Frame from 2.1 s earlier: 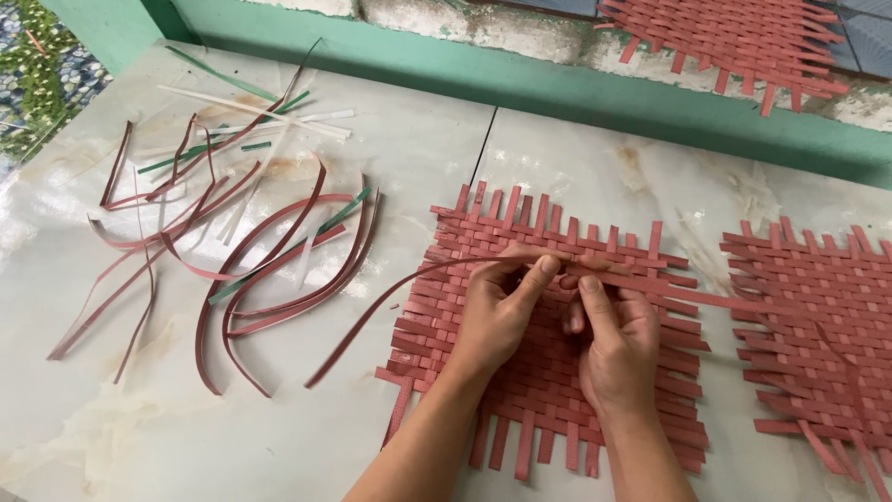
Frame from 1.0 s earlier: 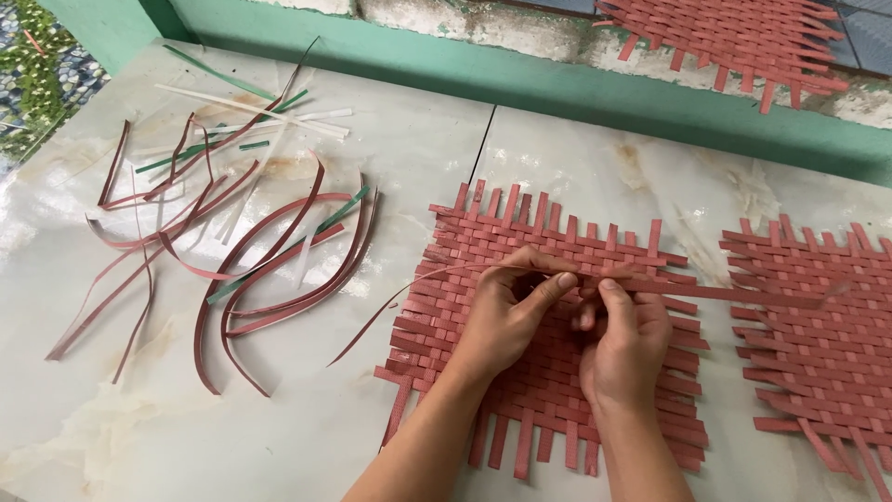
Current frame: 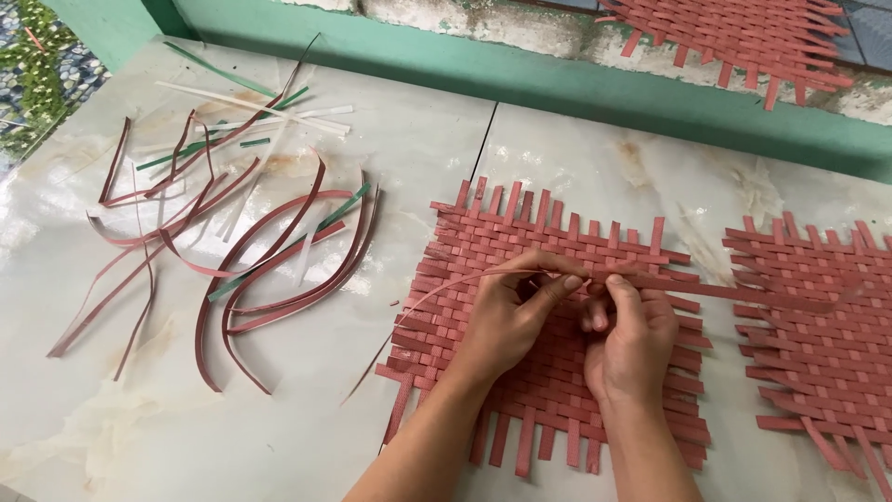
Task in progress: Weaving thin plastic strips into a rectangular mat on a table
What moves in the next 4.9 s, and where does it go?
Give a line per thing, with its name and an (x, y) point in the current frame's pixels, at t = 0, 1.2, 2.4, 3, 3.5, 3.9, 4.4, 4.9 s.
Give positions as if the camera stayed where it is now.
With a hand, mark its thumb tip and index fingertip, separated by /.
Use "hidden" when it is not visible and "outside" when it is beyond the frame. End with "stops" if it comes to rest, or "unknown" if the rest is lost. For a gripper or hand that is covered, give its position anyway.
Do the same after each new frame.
right hand: (609, 272)/(607, 293) (609, 273)/(601, 276) (605, 272)/(597, 275) (610, 273)/(603, 276) (611, 272)/(602, 274) (603, 277)/(597, 271) stops

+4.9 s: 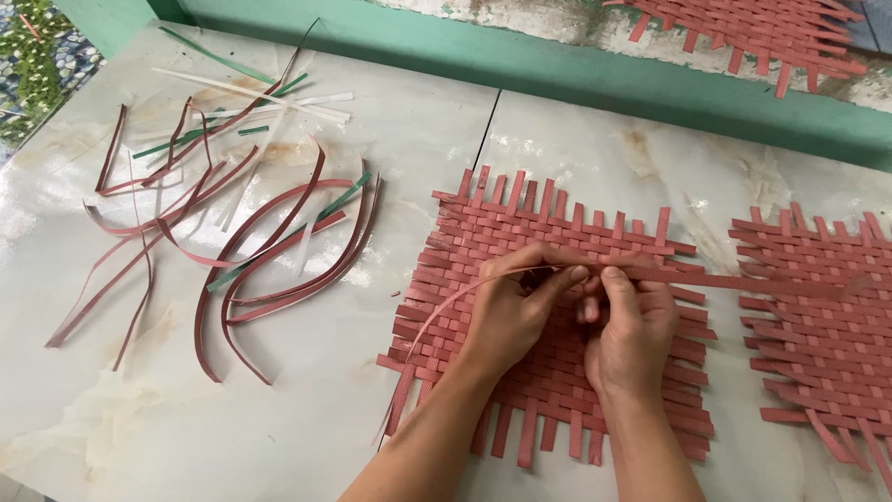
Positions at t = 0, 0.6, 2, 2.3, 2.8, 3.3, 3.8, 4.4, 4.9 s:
long red plastic strip: (592, 268) (592, 266) (583, 263) (582, 262) (582, 264) (585, 266) (571, 253) (553, 244) (556, 245)
left hand: (594, 268)/(597, 258) (597, 270)/(597, 257) (575, 255)/(583, 248) (575, 253)/(581, 253) (576, 258)/(580, 256) (577, 259)/(579, 252) (558, 242)/(566, 257) (537, 226)/(549, 256) (547, 230)/(559, 238)
right hand: (606, 266)/(599, 260) (607, 261)/(592, 273) (617, 267)/(623, 260) (618, 268)/(625, 261) (613, 266)/(619, 257) (612, 266)/(618, 258) (626, 263)/(623, 256) (639, 258)/(626, 258) (638, 259)/(623, 257)

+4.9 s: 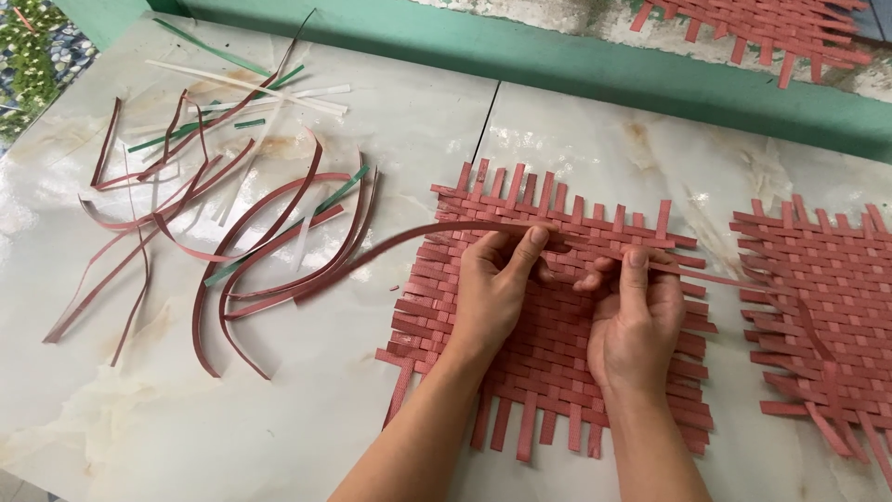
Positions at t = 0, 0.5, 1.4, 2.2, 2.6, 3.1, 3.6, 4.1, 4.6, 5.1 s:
left hand: (545, 222)/(558, 231) (549, 226)/(560, 231) (551, 234)/(560, 228) (540, 221)/(553, 232) (540, 226)/(545, 223) (545, 235)/(557, 227) (546, 232)/(556, 227) (544, 223)/(550, 235) (543, 228)/(553, 248) (546, 236)/(538, 265)
right hand: (638, 252)/(622, 250) (635, 254)/(617, 251) (637, 254)/(617, 250) (627, 250)/(612, 240) (612, 249)/(609, 238) (598, 250)/(591, 251) (637, 248)/(616, 246) (600, 256)/(592, 241) (572, 261)/(574, 246) (573, 265)/(569, 255)

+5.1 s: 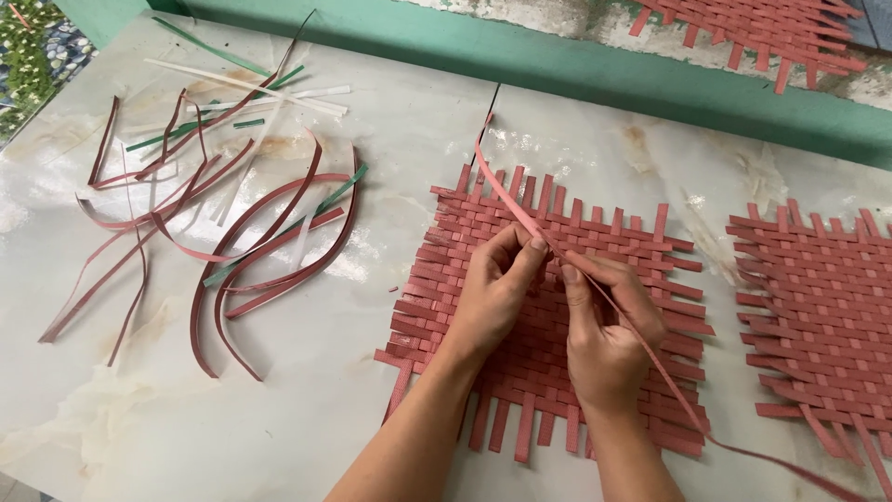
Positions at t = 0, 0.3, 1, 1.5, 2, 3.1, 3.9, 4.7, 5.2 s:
left hand: (544, 239)/(537, 268) (545, 240)/(542, 265) (559, 248)/(557, 275) (528, 233)/(540, 258) (534, 237)/(527, 268) (545, 243)/(539, 269) (555, 255)/(553, 280) (573, 267)/(571, 292) (530, 237)/(541, 266)
right hand: (571, 267)/(568, 258) (571, 268)/(568, 259) (564, 261)/(565, 253) (573, 266)/(563, 246) (568, 268)/(563, 260) (570, 270)/(560, 253) (576, 264)/(562, 247) (578, 256)/(563, 240) (574, 263)/(556, 245)

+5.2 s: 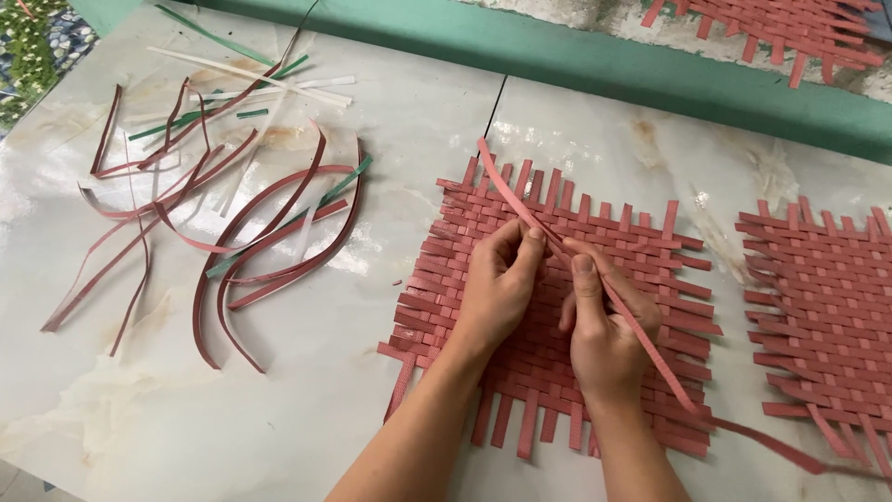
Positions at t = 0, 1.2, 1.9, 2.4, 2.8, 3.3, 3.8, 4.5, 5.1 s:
long red plastic strip: (541, 231) (545, 234) (539, 230) (595, 254) (598, 261) (592, 271) (592, 272) (600, 281) (649, 280)
kinked red plastic strip piece: hidden hidden (722, 211) (650, 177) stops
left hand: (538, 231)/(548, 261) (548, 239)/(553, 271) (543, 241)/(543, 270) (590, 290)/(570, 313) (600, 272)/(581, 297) (592, 275)/(585, 301) (591, 283)/(584, 304) (583, 288)/(561, 317) (579, 300)/(556, 328)
right hand: (583, 258)/(565, 239) (578, 258)/(567, 235) (669, 256)/(680, 311) (616, 274)/(606, 264) (606, 275)/(594, 287) (604, 274)/(587, 280) (625, 282)/(616, 284) (710, 264)/(698, 270) (815, 266)/(804, 265)

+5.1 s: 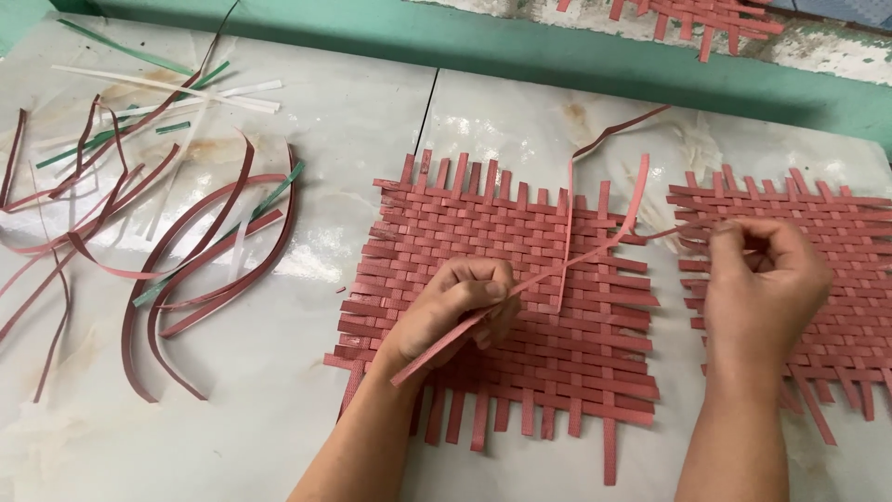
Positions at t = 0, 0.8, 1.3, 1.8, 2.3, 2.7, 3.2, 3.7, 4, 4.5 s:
long red plastic strip: (578, 259) (591, 267) (571, 223) (567, 282) (533, 303) (539, 309) (542, 306) (535, 301) (526, 312) (549, 308)
left hand: (506, 286)/(487, 316) (484, 281)/(467, 311) (490, 277)/(473, 304) (546, 337)/(534, 352) (533, 273)/(546, 281) (529, 270)/(529, 275) (523, 259)/(528, 264) (515, 256)/(529, 272) (509, 255)/(518, 271) (529, 269)/(529, 279)
right hand: (730, 229)/(721, 229) (794, 265)/(787, 273) (775, 253)/(767, 241) (622, 236)/(593, 245) (548, 303)/(541, 327) (536, 300)/(537, 320) (537, 263)/(531, 269) (543, 259)/(534, 262) (581, 248)/(573, 252) (526, 257)/(518, 264)

